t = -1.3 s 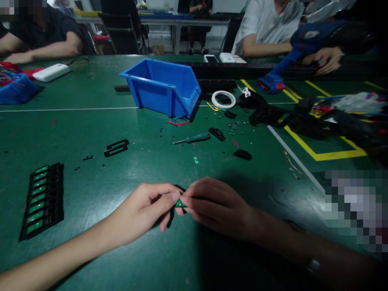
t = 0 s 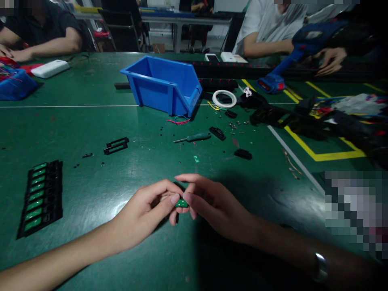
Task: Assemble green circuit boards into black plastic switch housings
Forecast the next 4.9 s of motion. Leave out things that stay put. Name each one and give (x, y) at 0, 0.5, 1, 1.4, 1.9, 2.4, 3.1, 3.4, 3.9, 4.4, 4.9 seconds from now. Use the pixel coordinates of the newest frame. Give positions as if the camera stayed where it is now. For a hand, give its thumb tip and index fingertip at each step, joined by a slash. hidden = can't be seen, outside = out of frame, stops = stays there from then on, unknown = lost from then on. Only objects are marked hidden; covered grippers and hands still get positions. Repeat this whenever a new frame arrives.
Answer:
black switch housing with green circuit board: (181, 203) (181, 204) (181, 202) (180, 201) (180, 200) (182, 199) (174, 194) (181, 198) (182, 201) (181, 201) (178, 199)
left hand: (179, 197)/(185, 201) (180, 196)/(183, 207) (181, 194)/(183, 208) (181, 193)/(182, 207) (179, 193)/(183, 205) (178, 197)/(186, 197) (175, 202)/(175, 196) (176, 211)/(172, 207) (179, 215)/(178, 204) (177, 214)/(180, 194) (173, 215)/(181, 196)
right hand: (186, 197)/(176, 181) (185, 202)/(175, 180) (184, 199)/(175, 178) (183, 198)/(175, 176) (184, 196)/(177, 179) (189, 195)/(179, 177) (188, 192)/(185, 182) (179, 210)/(183, 197) (181, 208)/(184, 200) (181, 212)/(183, 200) (181, 208)/(181, 198)

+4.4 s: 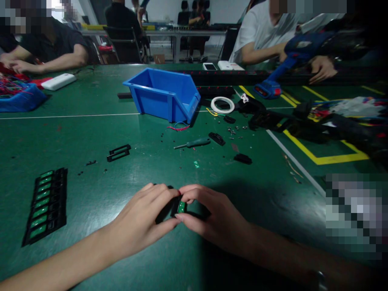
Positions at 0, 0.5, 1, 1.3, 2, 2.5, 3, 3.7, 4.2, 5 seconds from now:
left hand: (178, 220)/(181, 199) (174, 221)/(181, 202) (179, 219)/(181, 200) (180, 219)/(181, 200) (180, 219)/(180, 201) (180, 219)/(181, 201) (180, 219)/(182, 201) (180, 219)/(181, 200) (166, 221)/(171, 212) (164, 222)/(180, 211)

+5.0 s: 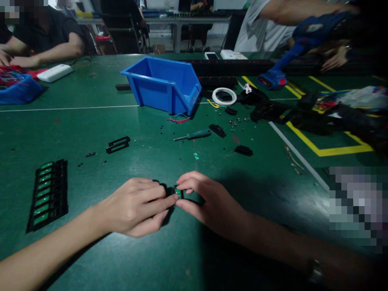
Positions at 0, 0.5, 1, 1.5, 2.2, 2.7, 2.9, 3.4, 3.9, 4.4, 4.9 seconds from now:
right hand: (179, 203)/(179, 192) (179, 203)/(179, 193) (178, 204)/(177, 192) (179, 203)/(177, 194) (177, 203)/(177, 192) (179, 203)/(177, 192) (179, 203)/(176, 192) (179, 201)/(177, 193) (178, 202)/(177, 192) (179, 204)/(177, 192) (192, 206)/(183, 187)

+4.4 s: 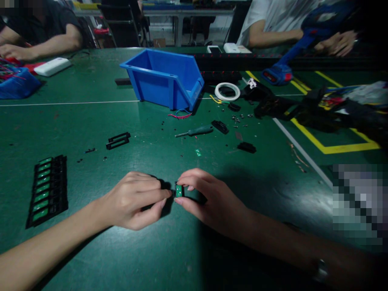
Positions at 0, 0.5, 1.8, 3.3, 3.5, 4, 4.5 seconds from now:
left hand: (163, 202)/(175, 198) (165, 204)/(175, 198) (174, 204)/(179, 181) (176, 207)/(180, 182) (176, 204)/(182, 181) (176, 201)/(181, 184) (176, 202)/(180, 187)
right hand: (180, 201)/(178, 188) (194, 203)/(185, 184) (192, 211)/(181, 195) (190, 205)/(179, 196) (190, 204)/(181, 196) (192, 200)/(185, 193) (189, 206)/(182, 197)

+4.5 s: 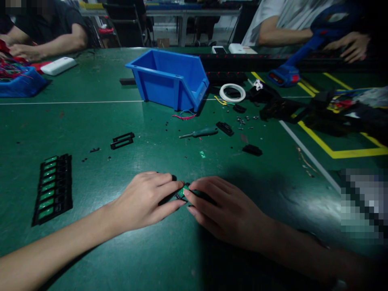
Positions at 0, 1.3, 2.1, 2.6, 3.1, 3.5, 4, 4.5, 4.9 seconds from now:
left hand: (181, 204)/(184, 189) (180, 200)/(189, 195) (181, 198)/(186, 193) (173, 194)/(173, 196) (172, 194)/(177, 197) (172, 195)/(177, 198) (172, 196)/(177, 198) (171, 194)/(177, 197) (171, 194)/(178, 195)

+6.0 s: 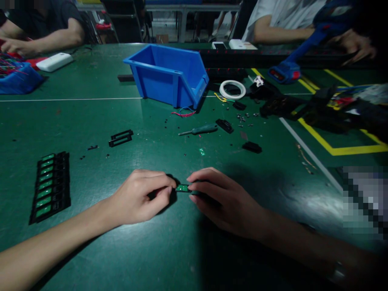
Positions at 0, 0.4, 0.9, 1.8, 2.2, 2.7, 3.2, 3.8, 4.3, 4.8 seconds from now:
black switch housing with green circuit board: (182, 188) (183, 188) (182, 189) (182, 188) (182, 188) (182, 189) (183, 188) (181, 189) (188, 190) (188, 194)
left hand: (171, 191)/(177, 193) (171, 191)/(177, 194) (171, 191)/(177, 193) (171, 190)/(177, 192) (172, 190)/(177, 193) (171, 191)/(176, 193) (173, 188)/(178, 184) (179, 196)/(183, 183) (181, 187)/(185, 169) (186, 195)/(199, 190)
right hand: (198, 200)/(189, 193) (198, 200)/(189, 194) (198, 201)/(189, 192) (197, 202)/(190, 193) (196, 201)/(189, 193) (197, 202)/(189, 193) (196, 198)/(190, 185) (189, 195)/(185, 189) (196, 197)/(191, 191) (195, 201)/(190, 196)

